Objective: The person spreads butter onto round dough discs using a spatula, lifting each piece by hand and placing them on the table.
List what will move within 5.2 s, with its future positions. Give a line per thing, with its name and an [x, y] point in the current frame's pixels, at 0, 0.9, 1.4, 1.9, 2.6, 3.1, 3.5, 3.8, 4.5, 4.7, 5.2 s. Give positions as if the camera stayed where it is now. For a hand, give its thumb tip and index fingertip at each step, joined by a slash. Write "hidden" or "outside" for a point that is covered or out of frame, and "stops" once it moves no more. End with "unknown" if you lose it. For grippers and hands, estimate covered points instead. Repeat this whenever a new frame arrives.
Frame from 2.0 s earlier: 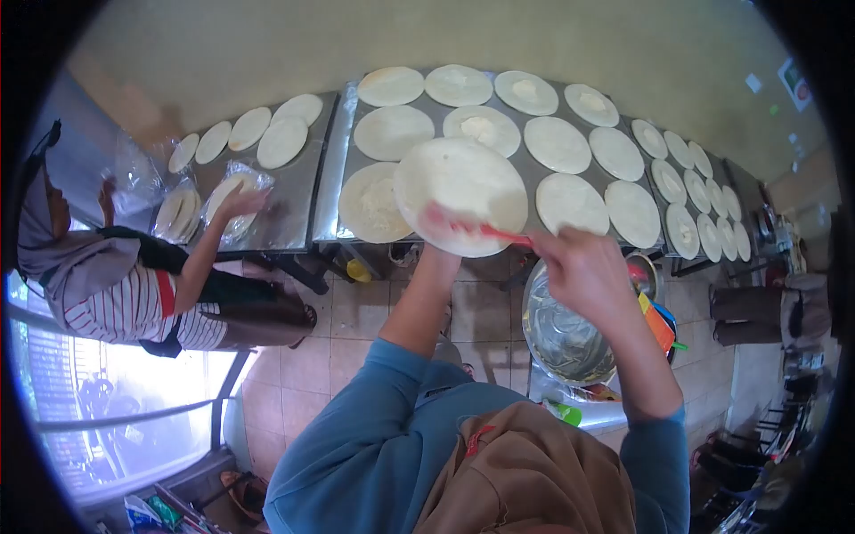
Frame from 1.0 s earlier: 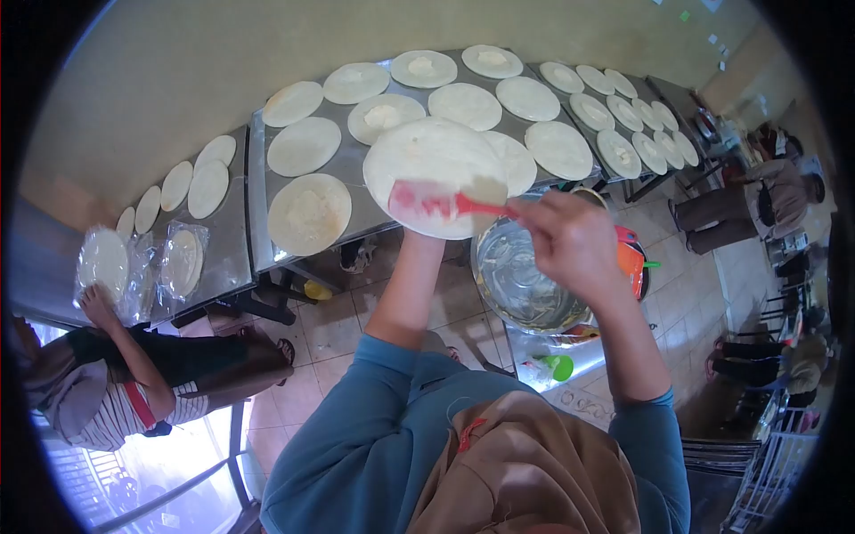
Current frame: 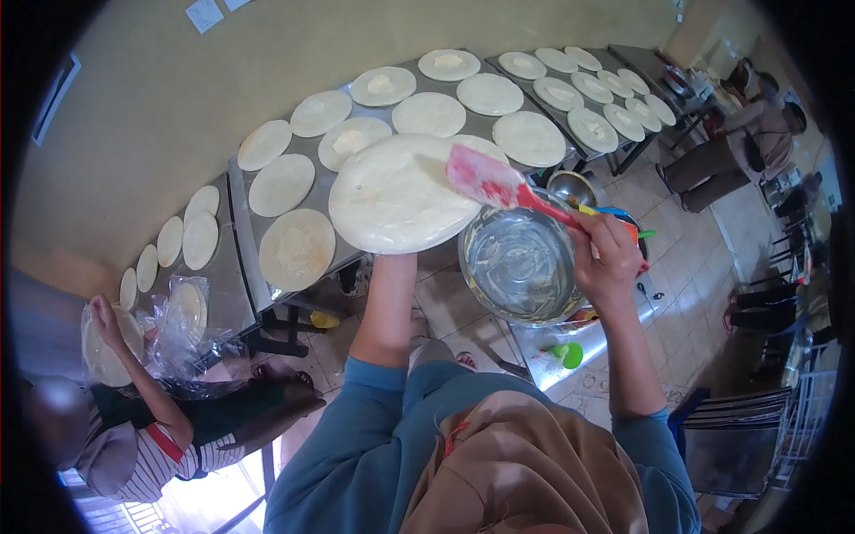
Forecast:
red spatula: [526, 198] [566, 216] [484, 223] [452, 203] [451, 191] [448, 233] [423, 256] [399, 234] [369, 218] [407, 168] [411, 205]
round dough disc: hidden hidden hidden hidden hidden [397, 214] [405, 225] [403, 234] [392, 237] [383, 213] [379, 208]
right hand: [574, 231]/[571, 217] [604, 256]/[606, 247] [547, 249]/[534, 229] [513, 214]/[499, 204] [513, 219]/[503, 207] [501, 257]/[485, 244] [477, 272]/[464, 266] [451, 250]/[428, 235] [400, 216]/[391, 211] [441, 183]/[437, 178] [442, 217]/[433, 207]

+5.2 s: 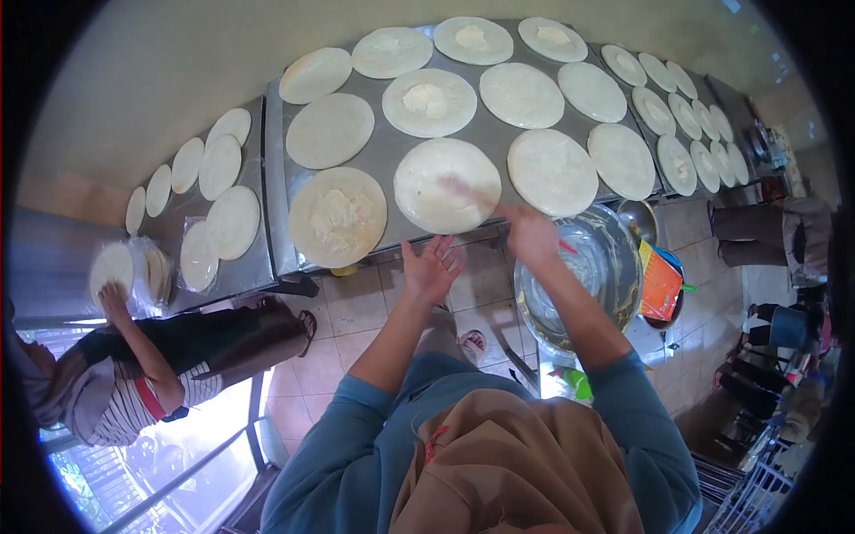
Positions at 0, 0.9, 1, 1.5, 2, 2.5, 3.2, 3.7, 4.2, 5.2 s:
red spatula: [486, 203] [518, 197] [516, 234] [507, 229] [449, 229] [428, 160] [430, 171] [481, 233] [499, 220] [467, 182]
left hand: [401, 239]/[441, 235] [391, 231]/[445, 230] [391, 229]/[444, 230] [386, 236]/[427, 236] [392, 242]/[432, 242] [450, 246]/[462, 237] [448, 263]/[452, 235] [447, 276]/[452, 236] [441, 275]/[449, 237] [427, 249]/[445, 230]
right hand: [518, 228]/[510, 213] [550, 230]/[544, 213] [548, 265]/[539, 249] [530, 272]/[524, 256] [483, 245]/[470, 233] [457, 176]/[448, 170] [456, 172]/[448, 170] [511, 247]/[498, 233] [539, 252]/[529, 234] [486, 212]/[477, 191]

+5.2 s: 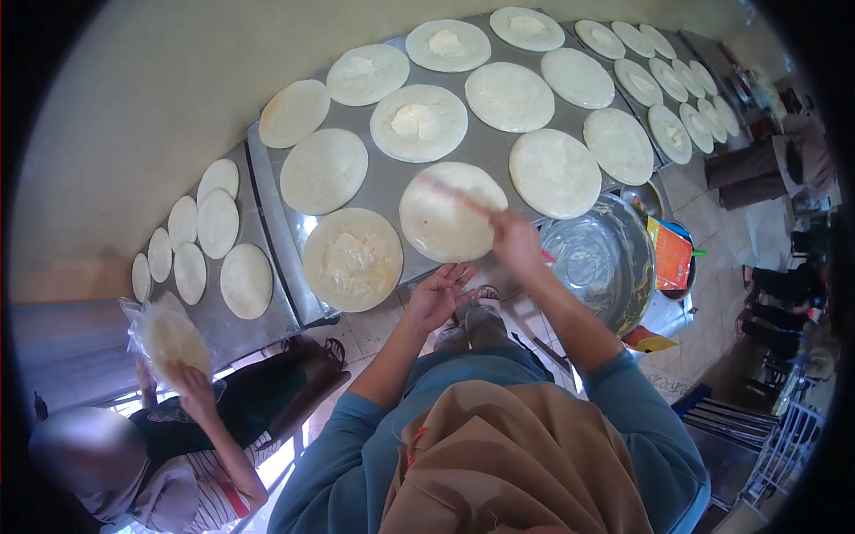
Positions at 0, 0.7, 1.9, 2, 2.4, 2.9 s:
red spatula: [476, 206] [483, 230] [466, 120] [466, 120] [464, 200] [517, 261]
round dough disc: [418, 123] [418, 123] [423, 126] [424, 123] [440, 156] [470, 190]
left hand: [449, 281]/[462, 257] [466, 295]/[465, 262] [388, 108]/[414, 98] [391, 104]/[418, 94] [397, 146]/[436, 127] [437, 177]/[473, 163]
right hand: [499, 232]/[486, 213] [517, 248]/[511, 237] [500, 149]/[492, 139] [503, 153]/[496, 141] [508, 250]/[500, 218] [548, 325]/[547, 295]

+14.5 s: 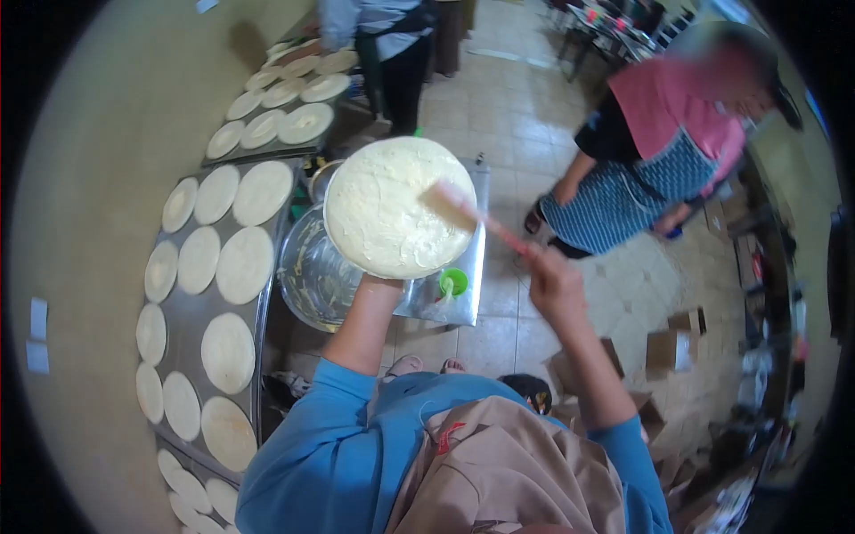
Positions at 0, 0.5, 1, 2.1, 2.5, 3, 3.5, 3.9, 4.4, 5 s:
red spatula: [492, 226] [360, 301] [231, 292] [166, 368] [187, 423] [214, 469] [165, 444] [159, 414] [199, 441] [192, 408]
round dough disc: hidden hidden hidden [151, 404] [194, 405] [218, 432] [215, 427] [206, 424] [207, 424] [200, 423]
right hand: [534, 269]/[525, 251] [428, 299]/[404, 288] [296, 299]/[271, 291] [212, 359]/[191, 361] [214, 393]/[194, 399] [201, 418]/[195, 432] [181, 410]/[175, 429] [180, 400]/[169, 407] [203, 398]/[191, 408] [216, 382]/[202, 386]

